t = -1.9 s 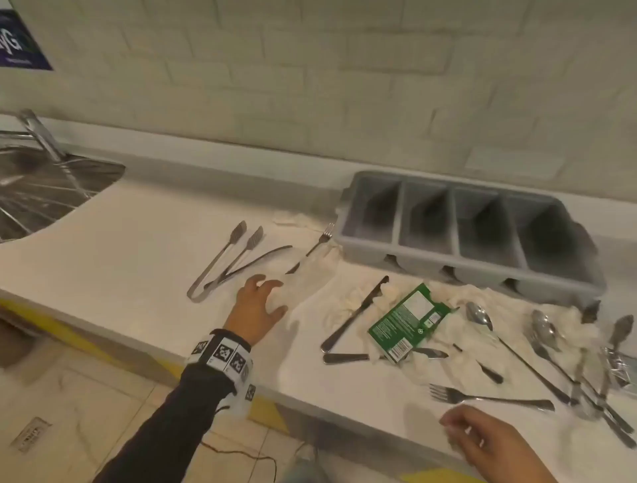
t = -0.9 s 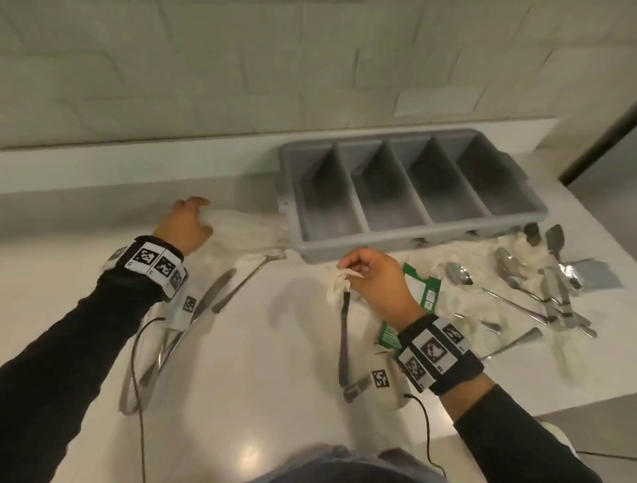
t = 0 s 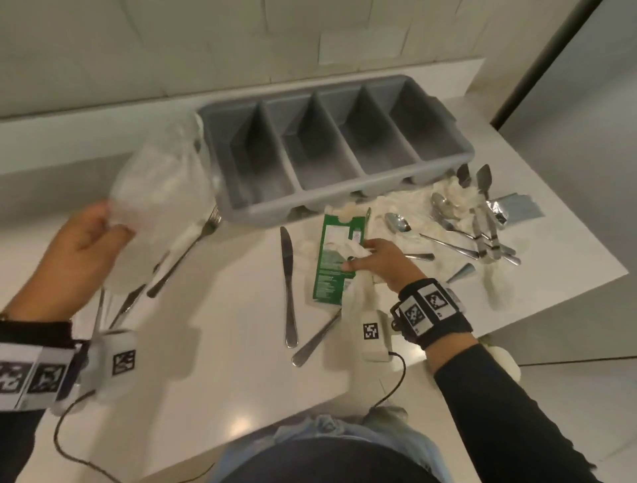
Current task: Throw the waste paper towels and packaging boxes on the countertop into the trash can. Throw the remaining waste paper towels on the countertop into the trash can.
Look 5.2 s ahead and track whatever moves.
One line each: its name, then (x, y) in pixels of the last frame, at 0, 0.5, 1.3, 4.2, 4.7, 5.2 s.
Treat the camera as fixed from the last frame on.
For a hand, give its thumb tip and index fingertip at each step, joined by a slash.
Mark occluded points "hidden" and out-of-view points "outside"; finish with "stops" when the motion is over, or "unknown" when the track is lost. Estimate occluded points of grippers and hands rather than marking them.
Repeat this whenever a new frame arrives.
translucent white plastic bag: (161, 194) (368, 272) (419, 164) hidden hidden hidden
green packaging box: (337, 256) (497, 209) (568, 235) (481, 364) (481, 364) hidden
small crumpled paper towel: (354, 252) (532, 222) (594, 261) (492, 382) (492, 382) hidden
left hand: (125, 222)/(141, 218) (332, 285)/(328, 248) (395, 184)/(383, 185) unknown
right hand: (341, 268)/(358, 249) (516, 227)/(515, 215) (578, 254)/(586, 254) unknown

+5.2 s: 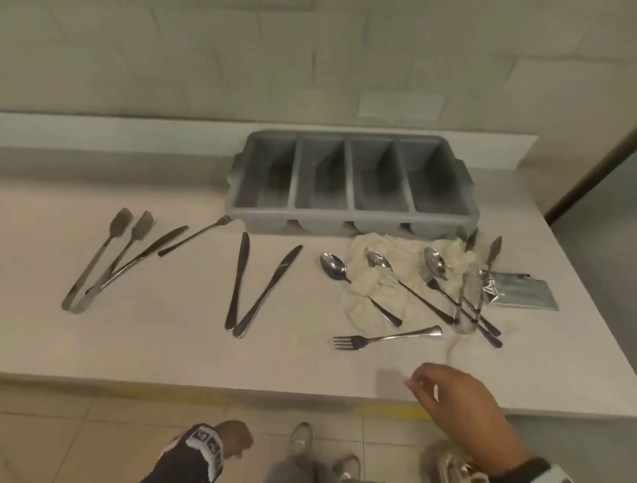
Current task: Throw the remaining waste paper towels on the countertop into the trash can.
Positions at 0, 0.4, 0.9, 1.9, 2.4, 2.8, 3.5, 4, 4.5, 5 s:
crumpled white paper towel bunch: (370, 302) (370, 290) (398, 289) (447, 341) (452, 286) (438, 251) (435, 254) (420, 256) (475, 240) (458, 224)
large white paper towel: (400, 256) (400, 256) (400, 256) (396, 259) (342, 217) (395, 297) (385, 269) (347, 241) (380, 253) (399, 282)
right hand: (405, 392)/(413, 404) (359, 327)/(338, 287) (395, 272)/(401, 257) (467, 330)/(464, 329) (456, 276)/(451, 261) (455, 241)/(451, 240) (462, 268)/(459, 253) (450, 258)/(452, 260) (492, 247)/(492, 251) (472, 236)/(469, 234)

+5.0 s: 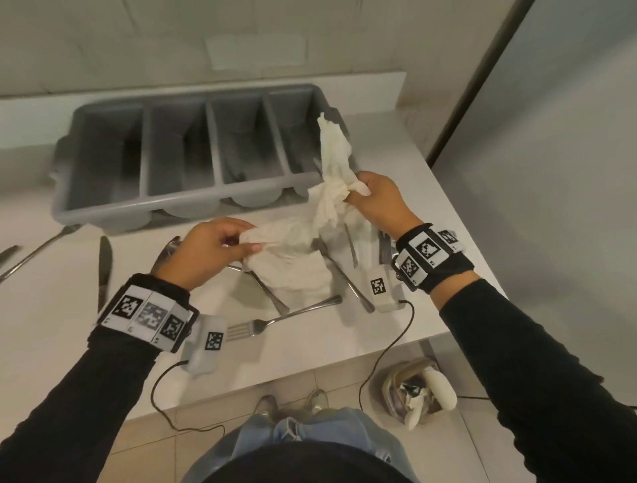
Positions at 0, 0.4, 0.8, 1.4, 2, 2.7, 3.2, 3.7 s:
crumpled white paper towel bunch: (334, 179) (355, 166) (431, 236) (413, 251) (482, 304) outside (409, 456) (428, 402)
large white paper towel: (287, 254) (324, 273) (329, 297) (298, 214) (378, 260) (422, 409) (413, 406) (423, 380)
silver foil packet: (425, 236) (425, 236) (425, 236) (471, 287) (522, 345) outside (438, 449) (448, 399)
left hand: (260, 247)/(264, 238) (308, 264)/(302, 255) (318, 272)/(320, 270) (264, 210)/(272, 195) (350, 270)/(359, 260) (411, 407)/(415, 408) (424, 403)/(423, 400) (349, 395)/(338, 392)
right hand: (343, 191)/(342, 189) (359, 180)/(357, 182) (435, 249)/(437, 245) (423, 251)/(420, 230) (480, 321)/(500, 314) outside (412, 462)/(407, 460) (413, 387)/(419, 390)

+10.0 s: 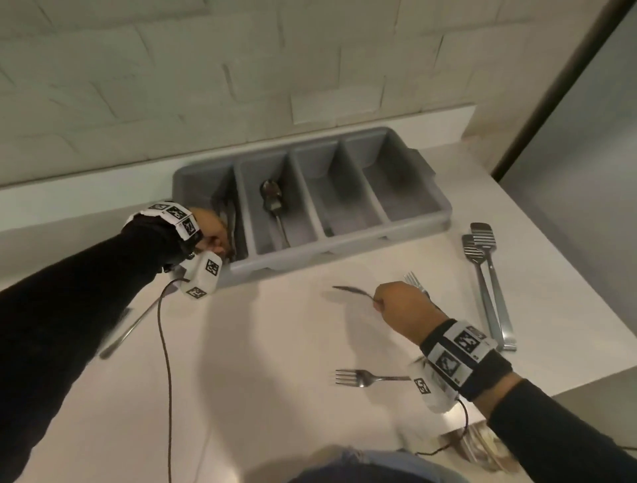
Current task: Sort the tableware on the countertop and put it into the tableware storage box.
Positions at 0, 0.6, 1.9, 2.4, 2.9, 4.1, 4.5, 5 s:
metal spoon: (370, 296) (326, 175) hidden hidden (285, 200) stops
metal fork: (386, 378) (405, 379) (336, 207) (345, 212) hidden hidden (304, 224) hidden
metal fork: (418, 287) (418, 287) (434, 311) (421, 235) (320, 193) hidden (302, 217) hidden
metal fork: (134, 326) (134, 326) hidden hidden (151, 305) (165, 335) (287, 329) (509, 211)
metal serving tongs: (30, 390) (30, 390) (30, 390) (30, 390) (30, 390) (1, 376) (151, 259) (397, 175)
left hand: (222, 243)/(221, 239) (370, 377)/(384, 358) (339, 177)/(339, 187) (338, 195)/(334, 197) (149, 311)/(161, 300) (9, 397)/outside (167, 289)/(140, 256) (411, 173)/(405, 172)
right hand: (378, 298)/(379, 302) (326, 172)/(322, 182) (439, 316)/(444, 313) (409, 223)/(403, 217) (323, 201)/(323, 197) (176, 343)/(177, 339) (295, 344)/(303, 342) (524, 240)/(510, 243)

